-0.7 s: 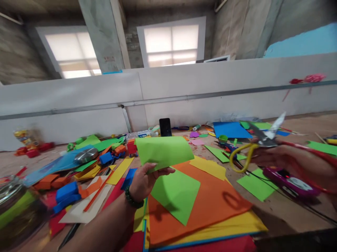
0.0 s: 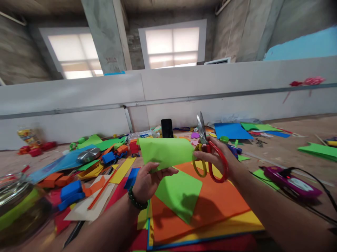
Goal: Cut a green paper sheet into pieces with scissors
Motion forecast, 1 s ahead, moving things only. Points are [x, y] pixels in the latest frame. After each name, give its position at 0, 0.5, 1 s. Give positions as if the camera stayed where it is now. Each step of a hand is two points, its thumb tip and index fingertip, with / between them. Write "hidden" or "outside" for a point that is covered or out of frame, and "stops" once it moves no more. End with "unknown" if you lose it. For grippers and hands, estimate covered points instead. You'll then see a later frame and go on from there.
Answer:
large green paper sheet: [166, 153] [164, 151] [164, 167]
red and yellow scissors: [206, 148] [192, 153] [215, 143]
left hand: [161, 163]/[166, 164] [166, 156]/[182, 164] [156, 151]/[151, 147]
right hand: [194, 153]/[200, 145] [187, 163]/[188, 152] [204, 140]/[202, 135]

